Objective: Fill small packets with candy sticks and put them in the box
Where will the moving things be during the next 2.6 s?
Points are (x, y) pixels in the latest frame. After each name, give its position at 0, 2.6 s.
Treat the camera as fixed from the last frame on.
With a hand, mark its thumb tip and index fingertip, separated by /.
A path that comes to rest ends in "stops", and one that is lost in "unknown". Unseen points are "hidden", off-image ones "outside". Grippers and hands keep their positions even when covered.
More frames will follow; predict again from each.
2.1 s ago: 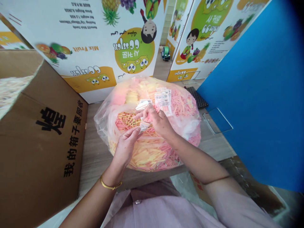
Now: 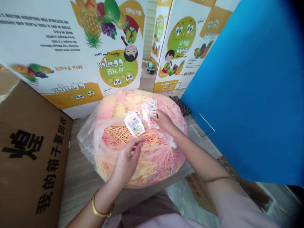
left hand: (142, 143)/(144, 139) (157, 115)/(144, 102)
right hand: (151, 117)/(152, 117) (154, 111)/(157, 101)

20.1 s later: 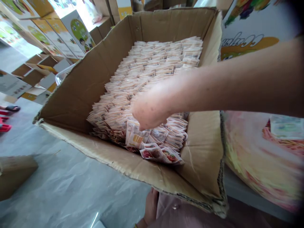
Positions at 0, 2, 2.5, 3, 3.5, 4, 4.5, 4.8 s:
large clear plastic bag of candy sticks: (266, 158) (266, 158) (266, 158) (266, 158) (266, 158) outside outside outside

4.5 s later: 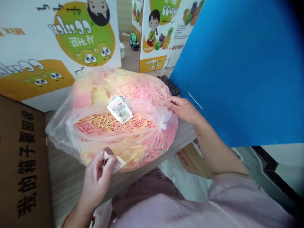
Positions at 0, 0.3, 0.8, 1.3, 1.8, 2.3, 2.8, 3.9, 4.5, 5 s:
small white candy packet: (116, 162) (144, 141) (161, 133) (158, 133) (155, 132) (158, 113) (157, 112) (138, 148) (119, 156) (122, 186)
large clear plastic bag of candy sticks: (121, 120) (122, 119) (119, 120) (120, 119) (119, 120) (121, 119) (122, 118) (125, 118) (127, 120) (127, 120)
left hand: (113, 157)/(110, 168) (147, 138)/(141, 149) (158, 134)/(162, 125) (156, 133)/(158, 129) (155, 132)/(157, 133) (166, 111)/(162, 118) (167, 107)/(160, 114) (136, 148)/(141, 145) (122, 155)/(124, 150) (116, 176)/(122, 179)
right hand: (165, 103)/(166, 109) (162, 129)/(163, 123) (171, 121)/(168, 121) (169, 109)/(170, 113) (170, 98)/(170, 102) (178, 100)/(175, 99) (164, 117)/(162, 117) (161, 133)/(157, 132) (150, 137)/(142, 131) (131, 171)/(135, 167)

